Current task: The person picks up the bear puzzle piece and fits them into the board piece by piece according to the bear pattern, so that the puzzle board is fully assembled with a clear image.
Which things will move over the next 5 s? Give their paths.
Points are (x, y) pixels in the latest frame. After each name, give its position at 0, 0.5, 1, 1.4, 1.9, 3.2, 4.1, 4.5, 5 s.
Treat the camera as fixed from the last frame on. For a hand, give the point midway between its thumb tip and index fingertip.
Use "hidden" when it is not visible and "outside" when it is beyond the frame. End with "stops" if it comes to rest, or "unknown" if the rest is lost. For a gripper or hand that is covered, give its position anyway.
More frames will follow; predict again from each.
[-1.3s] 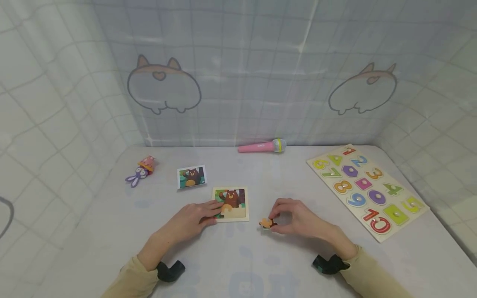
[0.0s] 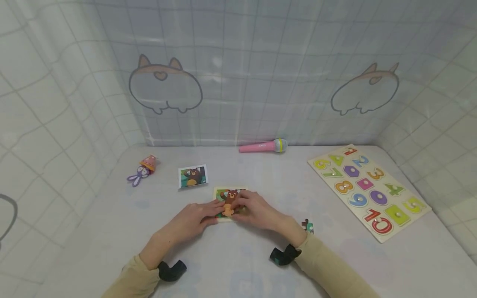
right hand: (224, 216) (226, 216) (226, 216) (226, 216) (226, 216) (304, 219) (303, 228) (303, 229) (302, 225)

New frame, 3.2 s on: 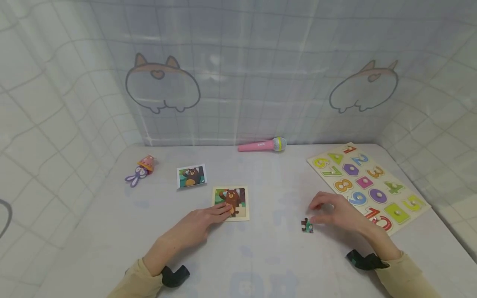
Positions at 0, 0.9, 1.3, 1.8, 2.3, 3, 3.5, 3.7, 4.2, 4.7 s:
green and brown bear puzzle piece: (307, 225) (306, 223) (306, 222) (303, 219) (290, 215) (244, 208) (242, 210) stops
left hand: (212, 220) (216, 220) (215, 220) (216, 220) (215, 220) (216, 221) (218, 221) (218, 221) (225, 225) (228, 227)
right hand: (303, 218) (302, 228) (302, 228) (301, 225) (287, 220) (241, 212) (236, 214) stops

